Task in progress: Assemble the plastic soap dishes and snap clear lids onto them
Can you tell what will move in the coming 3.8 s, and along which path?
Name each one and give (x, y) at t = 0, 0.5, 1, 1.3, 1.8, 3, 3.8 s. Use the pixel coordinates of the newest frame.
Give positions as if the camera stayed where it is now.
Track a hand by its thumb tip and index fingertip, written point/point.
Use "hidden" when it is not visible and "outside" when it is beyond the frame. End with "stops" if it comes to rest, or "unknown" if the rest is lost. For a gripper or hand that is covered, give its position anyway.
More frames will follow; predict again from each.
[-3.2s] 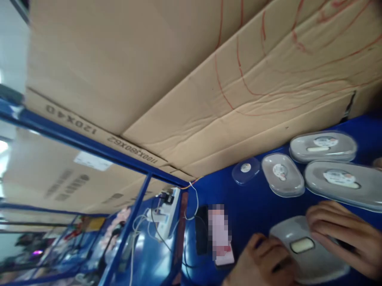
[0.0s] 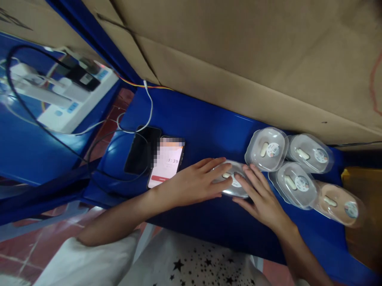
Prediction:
grey slotted soap dish insert: (230, 178) (230, 172) (229, 155) (229, 147) (220, 136) (220, 139) (221, 146)
clear lid with sticker: (232, 177) (231, 171) (229, 152) (229, 144) (220, 134) (221, 136) (221, 141)
grey slotted soap dish insert: (295, 185) (295, 185) (293, 183) (282, 181) (269, 173) (265, 170) (265, 170)
clear lid with sticker: (297, 184) (297, 184) (295, 182) (283, 179) (270, 172) (266, 167) (266, 167)
left hand: (220, 191)/(231, 180) (217, 181)/(226, 173) (225, 168)/(234, 154) (230, 159)/(234, 149) (225, 164)/(238, 149) (224, 164)/(230, 152) (229, 167)/(235, 151)
right hand: (234, 196)/(235, 176) (232, 196)/(242, 179) (303, 199)/(308, 181) (283, 198)/(293, 180) (274, 193)/(272, 182) (293, 189)/(290, 182) (288, 182)/(285, 171)

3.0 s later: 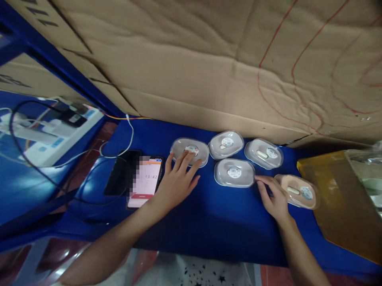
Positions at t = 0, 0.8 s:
right hand: (258, 185)/(253, 179) (254, 180)/(252, 172)

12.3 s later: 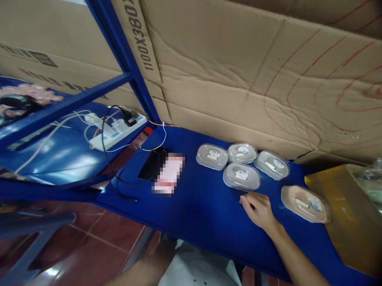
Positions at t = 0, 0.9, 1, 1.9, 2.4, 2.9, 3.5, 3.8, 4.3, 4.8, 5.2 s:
grey slotted soap dish insert: (212, 156) (212, 156) (212, 156) (216, 162) (207, 139) (203, 138) stops
clear lid with sticker: (213, 154) (214, 158) (212, 158) (202, 155) stops
grey slotted soap dish insert: (242, 176) (242, 176) (242, 176) (246, 182) (234, 170) (252, 179) (283, 195) stops
clear lid with sticker: (242, 174) (253, 184) (258, 178) (275, 205) stops
grey slotted soap dish insert: (242, 153) (242, 153) (242, 153) (242, 153) (242, 153) (242, 153) (242, 153) (242, 153) (238, 164) (246, 162) (242, 161)
clear lid with sticker: (242, 151) (242, 151) (242, 151) (242, 151) (242, 151) (242, 151) (241, 151) (234, 143) (230, 147) (227, 145) (225, 144)
clear lid with sticker: (273, 164) (273, 164) (273, 164) (273, 164) (273, 164) (273, 164) (273, 164) (273, 164) (273, 164) (277, 159) (302, 168)
left hand: (178, 279)/(189, 261) (219, 170)/(216, 153) (216, 165)/(214, 150) (221, 176)/(222, 169) (227, 150)/(232, 143) unknown
right hand: (243, 198)/(241, 205) (254, 191)/(252, 177) (258, 186)/(256, 173) (249, 197)/(245, 186) (235, 185)/(229, 177) (251, 182)/(250, 177) (248, 174)/(247, 160) (242, 172)/(239, 161) (236, 167)/(235, 163) (269, 166)/(274, 149) (290, 167)/(291, 159)

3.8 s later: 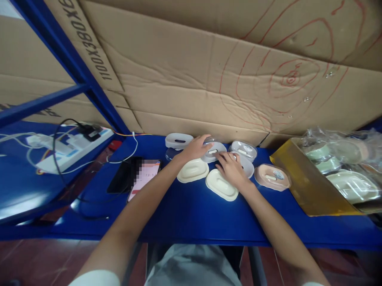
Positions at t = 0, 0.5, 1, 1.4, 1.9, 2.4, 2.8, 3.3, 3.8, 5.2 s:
cream soap dish base: (221, 185) (221, 185) (221, 185) (221, 185) (221, 185) (221, 185) (225, 192) (227, 194) (221, 189) (219, 189)
clear lid with sticker: (244, 148) (244, 148) (243, 146) (263, 150) (262, 153) stops
pink slotted soap dish insert: (272, 177) (272, 177) (272, 177) (272, 177) (272, 177) (272, 177) (272, 177) (271, 189) (276, 196) (276, 196)
clear lid with sticker: (275, 175) (275, 175) (275, 175) (275, 175) (275, 175) (275, 175) (275, 175) (273, 187) (268, 176) (262, 167)
left hand: (212, 144)/(212, 137) (211, 146)/(213, 139) (214, 156)/(216, 155) (223, 167)/(225, 166) (227, 172)/(228, 171) (231, 182)/(232, 180) (234, 190)/(239, 178) (235, 189)/(235, 185) (219, 202)/(222, 198) (193, 192)/(198, 180)
right hand: (217, 165)/(213, 156) (211, 161)/(210, 158) (240, 155)/(241, 140) (256, 153)/(256, 146) (233, 156)/(234, 151) (246, 147)/(242, 146) (240, 152)/(235, 148) (270, 196)/(271, 182) (271, 187)/(269, 176) (262, 236)/(252, 219)

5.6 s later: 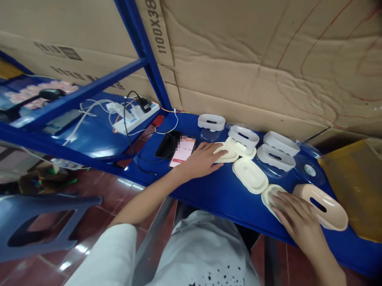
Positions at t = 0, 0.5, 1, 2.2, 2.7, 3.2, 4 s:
cream soap dish base: (222, 153) (221, 161) (220, 168) (207, 159) stops
grey slotted soap dish insert: (276, 157) (276, 157) (280, 155) (246, 181) (245, 181) (240, 183) (241, 181)
clear lid with sticker: (273, 169) (273, 169) (273, 169) (273, 169) (273, 169) (273, 169) (272, 161)
clear lid with sticker: (309, 149) (309, 149) (309, 149) (307, 149) (282, 165) (241, 181) (243, 180)
cream soap dish base: (278, 201) (299, 201) stops
left hand: (221, 162)/(226, 152) (216, 170)/(218, 165) (228, 188)/(237, 176) (235, 190)/(239, 183) (229, 188)/(244, 168) (232, 192)/(246, 170) (231, 189)/(241, 170)
right hand: (280, 207)/(275, 195) (249, 184)/(242, 182) (270, 165)/(270, 153) (302, 154)/(301, 145) (278, 173)/(289, 153) (238, 196)/(246, 171) (274, 167)/(275, 155)

